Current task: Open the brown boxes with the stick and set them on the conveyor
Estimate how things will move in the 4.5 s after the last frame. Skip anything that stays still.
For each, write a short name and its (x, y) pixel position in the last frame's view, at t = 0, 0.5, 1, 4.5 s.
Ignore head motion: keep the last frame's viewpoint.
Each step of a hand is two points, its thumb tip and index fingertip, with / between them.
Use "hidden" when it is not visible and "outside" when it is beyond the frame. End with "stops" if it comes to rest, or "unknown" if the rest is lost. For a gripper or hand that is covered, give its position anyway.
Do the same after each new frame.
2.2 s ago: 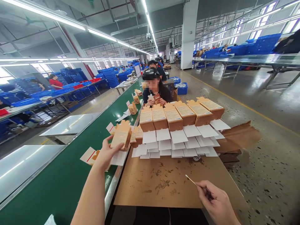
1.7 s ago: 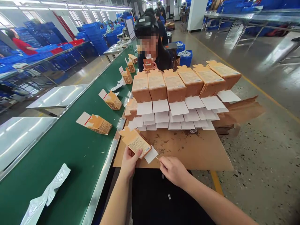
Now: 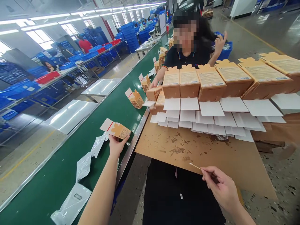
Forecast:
thin wooden swab stick: (196, 166) (203, 171) (233, 146) (230, 140)
brown carton with white flaps: (118, 131) (156, 74) stops
brown carton with white flaps: (154, 94) (154, 94) (146, 98) hidden
left hand: (130, 135)/(115, 132) (132, 112)/(130, 109) (146, 101)/(141, 103) (137, 110)/(134, 107)
right hand: (203, 169)/(199, 174) (210, 171)/(209, 178) (242, 149)/(233, 152) (238, 144)/(231, 148)

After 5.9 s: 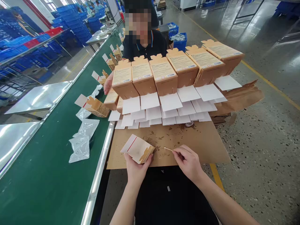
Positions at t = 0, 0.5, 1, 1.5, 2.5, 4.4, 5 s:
thin wooden swab stick: (169, 149) (176, 149) (184, 144) (188, 143) (178, 141) (189, 141) (199, 145)
brown carton with white flaps: (139, 150) (95, 158) (10, 178) stops
brown carton with white flaps: (112, 98) (112, 98) (112, 98) (111, 101) (122, 144) (55, 147) (55, 147)
brown carton with white flaps: hidden hidden hidden hidden hidden (113, 99) (92, 125)
left hand: (150, 153)/(133, 150) (126, 153)/(106, 158) (77, 176)/(38, 192) (112, 99)/(109, 101) (135, 150)/(128, 144) (98, 116)/(94, 113) (103, 137)/(99, 131)
right hand: (174, 151)/(171, 156) (181, 150)/(179, 155) (188, 145)/(187, 149) (194, 144)/(193, 149) (183, 141)/(180, 144) (195, 142)/(194, 148) (203, 147)/(201, 152)

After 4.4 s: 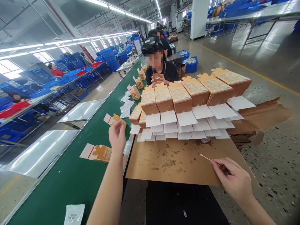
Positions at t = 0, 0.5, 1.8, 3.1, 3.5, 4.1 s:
thin wooden swab stick: (207, 158) (218, 163) (187, 165) (210, 163) (218, 145) (207, 140)
brown carton with white flaps: (136, 114) (120, 135) (156, 159) (117, 117) stops
brown carton with white flaps: hidden hidden (135, 116) (136, 114) (112, 146) (138, 156)
left hand: (123, 128)/(120, 125) (127, 146)/(123, 140) (165, 165)/(152, 157) (137, 111)/(134, 113) (121, 148)/(116, 143) (147, 160)/(138, 154)
right hand: (214, 160)/(212, 166) (223, 166)/(221, 171) (193, 166)/(189, 173) (218, 167)/(217, 174) (224, 146)/(220, 151) (211, 142)/(207, 146)

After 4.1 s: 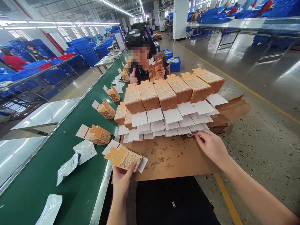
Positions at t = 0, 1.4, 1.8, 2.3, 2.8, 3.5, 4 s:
thin wooden swab stick: (192, 134) (178, 157) (184, 152) (197, 156) (201, 152) (200, 138) (193, 134)
brown carton with white flaps: (125, 157) (108, 163) (79, 163) (113, 107) stops
brown carton with white flaps: hidden hidden hidden (121, 111) (112, 115) (114, 172) (117, 162)
left hand: (135, 160)/(125, 155) (124, 163)/(109, 164) (101, 162)/(73, 167) (115, 111)/(113, 112) (109, 118)/(106, 119) (123, 173)/(98, 169) (125, 166)/(115, 163)
right hand: (195, 136)/(192, 141) (183, 158)/(181, 164) (190, 154)/(190, 159) (201, 158)/(201, 163) (206, 154)/(207, 161) (205, 139)/(203, 143) (196, 135)/(194, 139)

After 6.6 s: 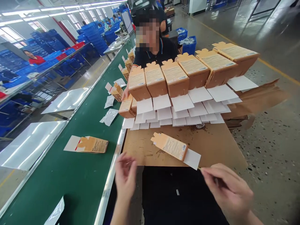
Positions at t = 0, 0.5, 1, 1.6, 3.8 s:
thin wooden swab stick: (200, 169) (206, 130) (202, 124) (170, 160) (206, 146)
brown carton with white flaps: (170, 146) (166, 151) (165, 150) (142, 148) (104, 98)
left hand: (131, 161)/(122, 154) (165, 156)/(160, 146) (164, 156)/(152, 143) (150, 156)/(137, 145) unknown
right hand: (203, 168)/(199, 174) (213, 132)/(209, 137) (203, 125)/(201, 129) (177, 158)/(174, 164) (212, 151)/(210, 156)

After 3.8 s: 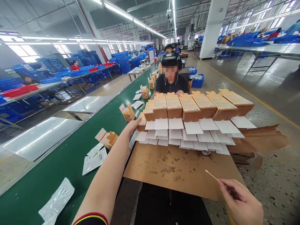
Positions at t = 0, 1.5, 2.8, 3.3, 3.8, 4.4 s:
thin wooden swab stick: (212, 175) (167, 177) (197, 172) (204, 177) (210, 154) (175, 174)
brown carton with white flaps: hidden (149, 160) (106, 149) (110, 142) stops
brown carton with white flaps: (149, 109) (149, 109) (149, 109) (149, 110) (121, 140) (144, 158)
right hand: (218, 182)/(216, 186) (170, 177)/(167, 185) (203, 175)/(202, 182) (210, 181)/(209, 188) (212, 155)/(210, 160) (182, 177)/(178, 182)

